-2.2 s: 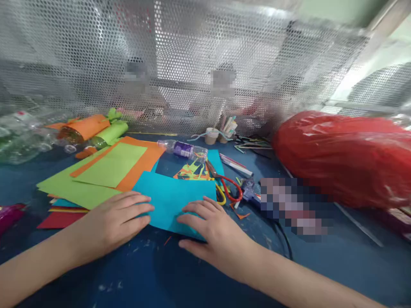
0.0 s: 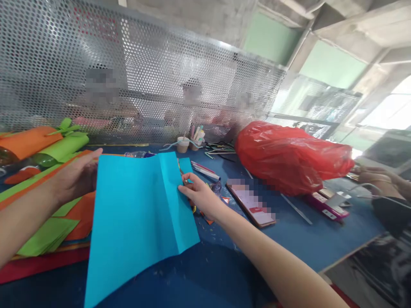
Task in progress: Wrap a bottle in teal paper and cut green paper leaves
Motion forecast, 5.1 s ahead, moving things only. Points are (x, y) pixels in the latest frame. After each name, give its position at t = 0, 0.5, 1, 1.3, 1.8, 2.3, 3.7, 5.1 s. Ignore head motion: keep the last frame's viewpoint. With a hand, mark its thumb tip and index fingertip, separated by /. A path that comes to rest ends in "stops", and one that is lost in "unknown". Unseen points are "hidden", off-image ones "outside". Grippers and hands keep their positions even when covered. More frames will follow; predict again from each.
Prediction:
large teal paper sheet: (138, 216) (148, 203) (136, 190) (129, 183) (129, 176) (105, 158) (119, 163) (114, 159)
scissors with red and yellow handles: (190, 195) (189, 193) (189, 191) (186, 194) (192, 171) (184, 193) (177, 209) (179, 204)
left hand: (111, 150)/(123, 165) (132, 185)/(137, 186) (120, 174)/(122, 183) (111, 172)/(114, 171) (107, 170)/(111, 169) (84, 160)/(90, 156) (93, 158)/(99, 158) (88, 156)/(95, 152)
right hand: (176, 186)/(182, 183) (182, 181)/(185, 180) (184, 189)/(190, 191) (189, 197)/(189, 189) (186, 179)/(192, 179) (186, 179)/(175, 202) (171, 207)/(171, 225) (172, 203)/(174, 217)

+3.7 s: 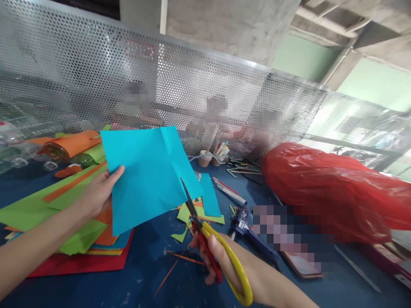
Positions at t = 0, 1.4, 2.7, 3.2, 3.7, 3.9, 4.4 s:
large teal paper sheet: (148, 173) (144, 168) (156, 179) (154, 177) (155, 176) (153, 178) (153, 180)
scissors with red and yellow handles: (207, 237) (207, 230) (210, 233) stops
right hand: (204, 236)/(198, 255) (202, 229)/(199, 244) (211, 227)/(198, 266) (213, 226)/(192, 255) (208, 224)/(198, 252) (217, 211)/(194, 254) (211, 217)/(200, 253)

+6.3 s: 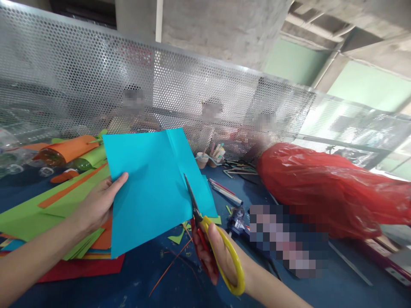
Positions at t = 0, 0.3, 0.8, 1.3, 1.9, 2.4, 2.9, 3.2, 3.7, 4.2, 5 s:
large teal paper sheet: (154, 185) (154, 185) (154, 184) (153, 184) (158, 187) (158, 188) (161, 194) (162, 198) (159, 193) stops
right hand: (205, 220)/(195, 244) (204, 222)/(197, 244) (202, 222)/(197, 241) (202, 222)/(195, 239) (209, 218)/(196, 259) (202, 216)/(193, 248) (201, 215)/(197, 254) (201, 219)/(196, 255) (205, 220)/(206, 255) (205, 222)/(205, 254) (203, 224)/(201, 246)

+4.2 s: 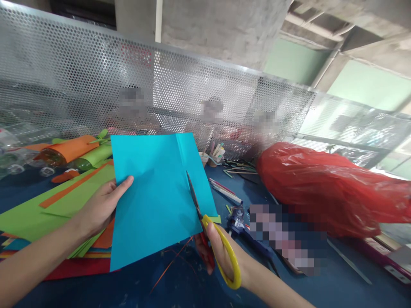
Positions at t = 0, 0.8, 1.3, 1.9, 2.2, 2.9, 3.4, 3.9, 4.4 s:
large teal paper sheet: (159, 192) (159, 191) (159, 190) (160, 192) (164, 199) (165, 203) stops
left hand: (138, 175)/(141, 178) (137, 176)/(140, 179) (138, 175)/(141, 179) (140, 178)/(144, 180) (142, 183)/(146, 186) (144, 185)/(149, 187) stops
right hand: (205, 221)/(205, 253) (203, 223)/(201, 244) (203, 220)/(200, 239) (203, 218)/(195, 257) (214, 210)/(191, 248) unknown

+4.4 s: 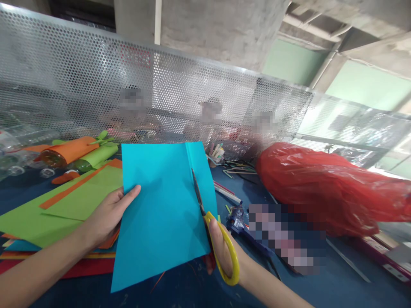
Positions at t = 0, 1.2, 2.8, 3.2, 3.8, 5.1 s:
large teal paper sheet: (166, 204) (165, 204) (168, 213) stops
left hand: (145, 187)/(150, 187) (146, 186)/(150, 186) (150, 194)/(148, 206) stops

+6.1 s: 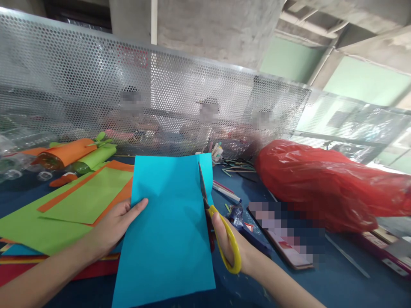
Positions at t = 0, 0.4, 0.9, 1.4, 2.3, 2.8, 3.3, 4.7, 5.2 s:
large teal paper sheet: (168, 222) (169, 223) (170, 223) (170, 223) (170, 223) (170, 224) (169, 227) (174, 231) (174, 233)
left hand: (150, 200)/(147, 213) (150, 201)/(149, 212) (151, 201)/(149, 212) (152, 203)/(150, 213) (154, 201)/(153, 213) (155, 202)/(154, 212) (156, 204)/(151, 217) (158, 207)/(157, 217) (158, 207)/(156, 219)
right hand: (209, 210)/(199, 228) (208, 209)/(206, 232) (210, 209)/(203, 229) (210, 208)/(206, 227) (206, 208)/(204, 226) unknown

